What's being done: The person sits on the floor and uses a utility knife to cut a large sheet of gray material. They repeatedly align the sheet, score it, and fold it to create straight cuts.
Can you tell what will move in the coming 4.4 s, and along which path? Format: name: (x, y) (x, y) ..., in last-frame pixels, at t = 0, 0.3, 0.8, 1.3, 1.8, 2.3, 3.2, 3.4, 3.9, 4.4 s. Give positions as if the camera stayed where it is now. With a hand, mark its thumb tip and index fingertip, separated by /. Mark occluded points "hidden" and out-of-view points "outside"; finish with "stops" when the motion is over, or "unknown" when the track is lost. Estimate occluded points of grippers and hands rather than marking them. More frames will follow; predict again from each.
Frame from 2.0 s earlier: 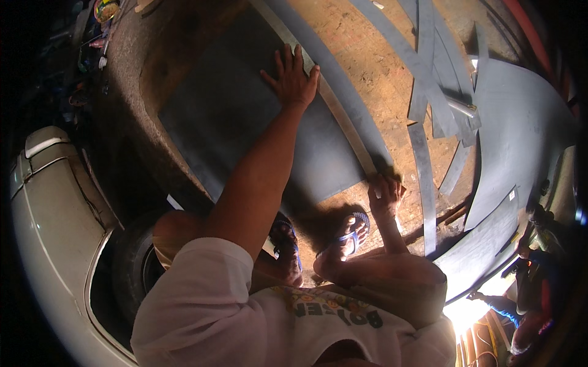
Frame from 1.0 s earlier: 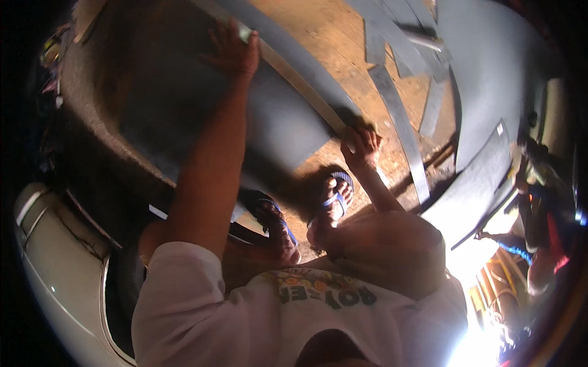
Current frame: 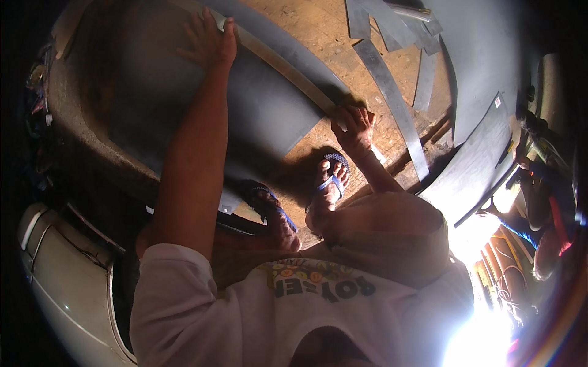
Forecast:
long metal ruler: (263, 52) (263, 52) (260, 54) (253, 42) (253, 41) (253, 42) (266, 53) (265, 52) (248, 39) (253, 37)

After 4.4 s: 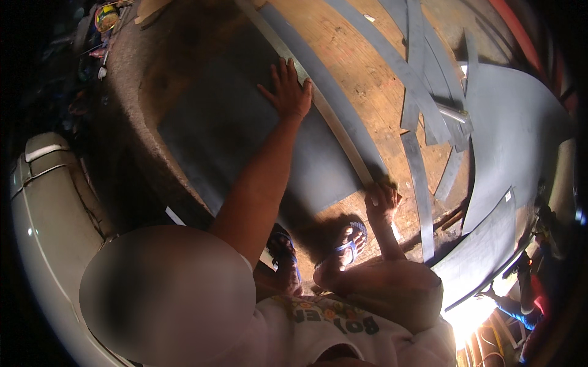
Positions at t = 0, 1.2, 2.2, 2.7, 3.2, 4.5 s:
utility knife: (451, 114) (451, 114) (444, 102) (479, 131) (431, 144) (418, 156)
long metal ruler: (320, 101) (322, 112) (321, 109) (325, 115) (322, 111) (314, 96)
left hand: (309, 81)/(288, 60) (303, 77)/(279, 59) (315, 104)/(283, 60) (314, 102)/(283, 55) (317, 106)/(285, 59) (313, 84)/(283, 59)
right hand: (369, 193)/(374, 184) (369, 194)/(381, 180) (454, 113)/(450, 101) (477, 147)/(482, 135) (425, 166)/(427, 149) (368, 190)/(375, 178)

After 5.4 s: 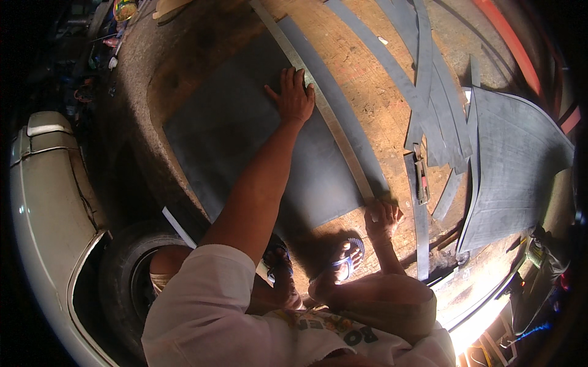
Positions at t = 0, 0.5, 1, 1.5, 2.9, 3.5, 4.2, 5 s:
utility knife: (421, 179) (421, 179) (421, 179) (421, 179) (421, 179) (420, 171) (420, 172) (428, 168)
long metal ruler: (324, 109) (325, 108) (323, 108) (332, 128) (336, 129) (333, 134) (337, 137) (340, 141)
right hand: (369, 208)/(376, 201) (370, 208)/(376, 201) (368, 208)/(375, 200) (368, 209)/(373, 200) (369, 212)/(379, 200) (419, 198)/(429, 190) (421, 177)/(433, 169) (424, 177)/(430, 174)

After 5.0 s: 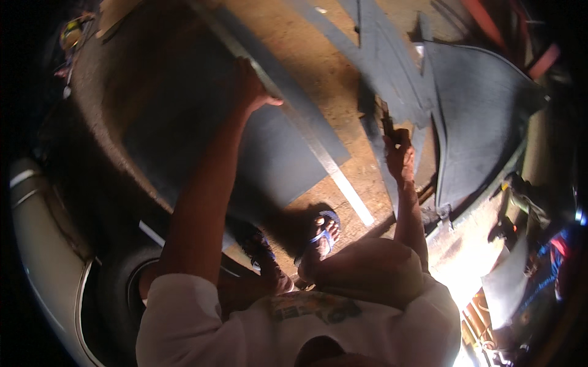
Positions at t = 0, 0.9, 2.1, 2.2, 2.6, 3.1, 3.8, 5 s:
utility knife: (389, 128) (240, 21) (235, 19) (236, 19) (243, 28) (257, 42) (272, 62) (302, 106)
long metal ruler: (294, 117) (279, 89) (281, 92) (282, 92) (281, 94) (285, 96) (295, 111) (295, 111)
right hand: (387, 138)/(393, 134) (238, 34)/(240, 22) (232, 35)/(236, 27) (234, 34)/(237, 27) (239, 41)/(244, 33) (247, 59)/(253, 44) (270, 73)/(270, 60) (307, 120)/(308, 105)

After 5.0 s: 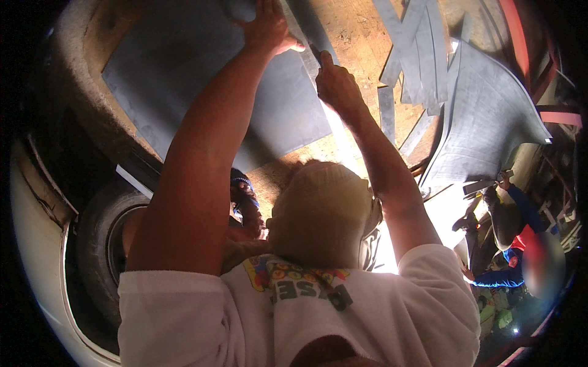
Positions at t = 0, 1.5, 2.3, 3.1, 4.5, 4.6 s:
utility knife: (318, 56) (333, 94) (339, 111) (354, 155) (359, 73) (359, 73)
long metal ruler: (308, 59) (323, 87) (332, 104) (325, 107) (226, 21) (227, 18)
left hand: (299, 45)/outside (303, 58)/(287, 18) (317, 79)/(295, 31) (314, 88)/(297, 34) (263, 2)/outside (262, 1)/outside
right hand: (322, 73)/(326, 57) (336, 108)/(339, 96) (342, 126)/(345, 115) (356, 167)/(360, 158) outside outside

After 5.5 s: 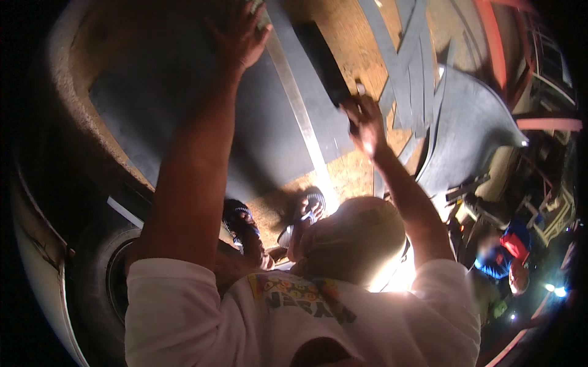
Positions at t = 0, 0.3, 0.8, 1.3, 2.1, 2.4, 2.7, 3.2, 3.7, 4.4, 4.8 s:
long metal ruler: (288, 81) (305, 105) (314, 117) (342, 124) stops
dark gray sheet strip: (334, 81) (347, 161) (359, 206) (376, 169) (409, 75) (409, 75) (409, 75) (409, 75) (409, 75) (409, 75) (404, 66)
left hand: (269, 24)/(263, 3) (260, 27)/(255, 3) (262, 23)/(257, 1) (264, 22)/(260, 1) (225, 29)/outside (216, 55)/(202, 15) (186, 84)/(199, 71) (185, 85)/(180, 63) (211, 87)/(198, 51) (265, 117)/(249, 76) (269, 123)/(253, 84)
right hand: (352, 115)/(341, 105) (383, 236)/(384, 227) (385, 256)/(385, 251) (499, 132)/(504, 117) (415, 226)/(424, 208) (339, 240)/(355, 208) (258, 200)/(253, 164) (212, 176)/(197, 128) (436, 201)/(448, 153) (350, 146)/(356, 137) (401, 108)/(406, 106)

